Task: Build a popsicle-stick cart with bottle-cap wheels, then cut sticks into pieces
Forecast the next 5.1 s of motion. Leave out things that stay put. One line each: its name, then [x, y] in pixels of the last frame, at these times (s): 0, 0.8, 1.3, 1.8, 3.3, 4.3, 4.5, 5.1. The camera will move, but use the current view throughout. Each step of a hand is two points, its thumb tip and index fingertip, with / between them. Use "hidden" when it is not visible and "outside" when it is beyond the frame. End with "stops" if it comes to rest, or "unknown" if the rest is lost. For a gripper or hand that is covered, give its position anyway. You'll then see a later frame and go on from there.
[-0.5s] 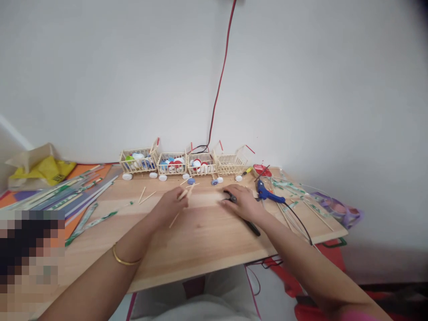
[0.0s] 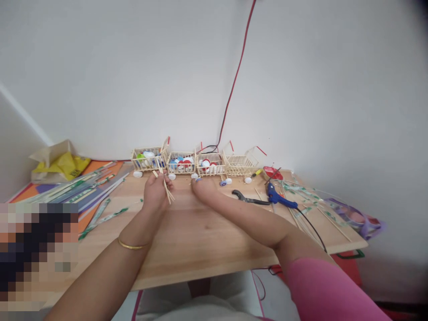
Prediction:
bunch of wooden sticks: [165, 185] [156, 174] [150, 167] hidden [195, 193] [199, 197] stops
short wooden stick pieces: hidden hidden [205, 194] [218, 194] stops
right hand: [197, 187]/[194, 184] [161, 196]/[160, 197] [211, 193]/[213, 193] [183, 197]/[180, 196] [193, 206]/[186, 202] [194, 210]/[191, 210] [195, 208]/[194, 208] [198, 212]/[197, 211]

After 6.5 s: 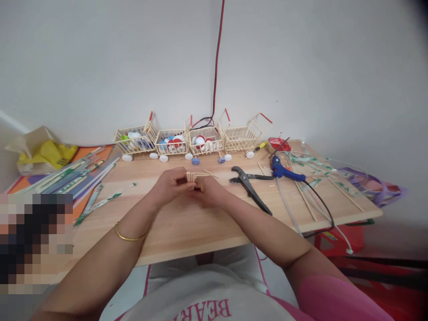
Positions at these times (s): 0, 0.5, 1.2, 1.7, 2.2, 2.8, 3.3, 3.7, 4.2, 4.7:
bunch of wooden sticks: [191, 179] [190, 177] [190, 179] [186, 176] [182, 174] [184, 174] [176, 168] [180, 171] [186, 176] [182, 172]
right hand: [190, 193]/[191, 195] [188, 192]/[190, 195] [189, 193]/[188, 196] [189, 192]/[190, 195] [191, 185]/[188, 194] [186, 187]/[190, 194] [206, 171]/[207, 171] [208, 171]/[206, 170] [192, 187]/[193, 189] [194, 188]/[196, 191]

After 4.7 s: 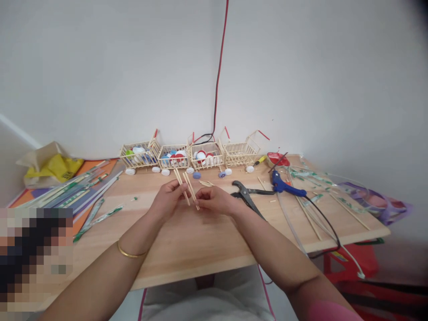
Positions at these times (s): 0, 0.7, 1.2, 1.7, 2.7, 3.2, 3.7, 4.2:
bunch of wooden sticks: [183, 187] [170, 178] [166, 177] [173, 178] [171, 179] [180, 186] [179, 179] [189, 189]
thin wooden stick: [191, 191] [191, 194] [190, 186] [196, 181] [191, 186] [200, 186] [194, 210] [197, 202]
thin wooden stick: [192, 189] [192, 192] [191, 183] [196, 179] [192, 183] [200, 185] [194, 208] [195, 198]
left hand: [191, 185]/[189, 187] [186, 179]/[180, 183] [182, 178]/[177, 182] [186, 185]/[181, 185] [182, 182]/[180, 184] [180, 191]/[181, 196] [178, 187]/[179, 178] [179, 191]/[186, 185]
right hand: [195, 203]/[197, 206] [199, 205]/[199, 207] [202, 191]/[203, 194] [209, 174]/[210, 176] [206, 187]/[204, 187] [216, 187]/[212, 189] [211, 205]/[208, 206] [211, 197]/[206, 199]

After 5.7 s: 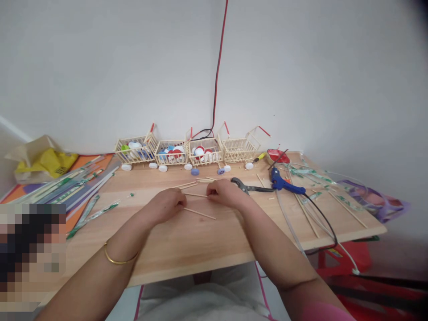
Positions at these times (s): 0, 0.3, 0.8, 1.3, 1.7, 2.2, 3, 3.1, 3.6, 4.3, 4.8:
thin wooden stick: [199, 213] [200, 214] [203, 211] [199, 211] [200, 203] [198, 206] [202, 206] stops
left hand: [180, 206]/[183, 210] [180, 207]/[184, 212] [183, 206]/[185, 211] [178, 205]/[182, 208] [183, 207]/[185, 210] [183, 208]/[183, 214] [181, 213]/[182, 216] [180, 206]/[182, 208] [188, 209]/[188, 210] [169, 280]/[184, 278] [160, 242]/[163, 245]
right hand: [211, 197]/[209, 199] [214, 201]/[211, 202] [215, 199]/[213, 201] [208, 205]/[207, 205] [212, 205]/[212, 207] [210, 207]/[210, 208] [209, 192]/[210, 193] [209, 192]/[209, 193] [209, 194]/[208, 194] [210, 199]/[208, 198] [209, 198]/[207, 199]

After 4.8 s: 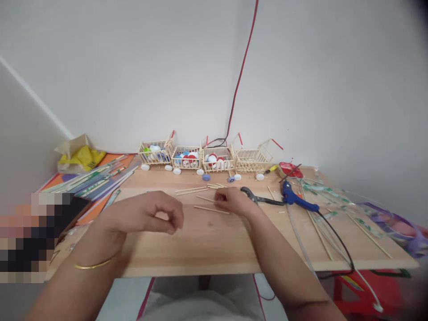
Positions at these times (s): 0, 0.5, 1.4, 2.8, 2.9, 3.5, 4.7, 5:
left hand: [178, 235]/[179, 238] [124, 278]/[129, 282] [159, 172]/[158, 175] [168, 251]/[162, 248] [189, 228]/[181, 230] [201, 191]/[200, 194] [201, 200]/[199, 204] [201, 202]/[198, 205]
right hand: [219, 203]/[217, 204] [215, 198]/[214, 201] [214, 198]/[212, 201] [213, 198]/[211, 200] [213, 197]/[211, 199] [208, 196]/[211, 199] [218, 198]/[215, 200] [220, 206]/[217, 207]

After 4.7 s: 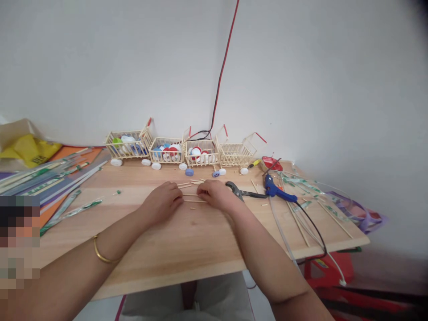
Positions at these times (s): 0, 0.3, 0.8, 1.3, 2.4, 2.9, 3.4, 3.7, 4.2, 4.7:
thin wooden stick: [191, 195] [191, 195] [197, 196] hidden hidden [208, 195] [208, 195] [208, 195] [197, 194] [187, 193]
left hand: [183, 198]/[180, 202] [183, 200]/[180, 203] [189, 202]/[190, 203] [187, 197]/[186, 202] [183, 191]/[181, 198] unknown
right hand: [202, 195]/[199, 197] [203, 203]/[201, 204] [208, 195]/[205, 199] [191, 199]/[195, 202] [187, 196]/[188, 203] [194, 185]/[200, 191] [195, 183]/[200, 188] [197, 182]/[200, 186] [193, 186]/[197, 191] [194, 199]/[194, 199]

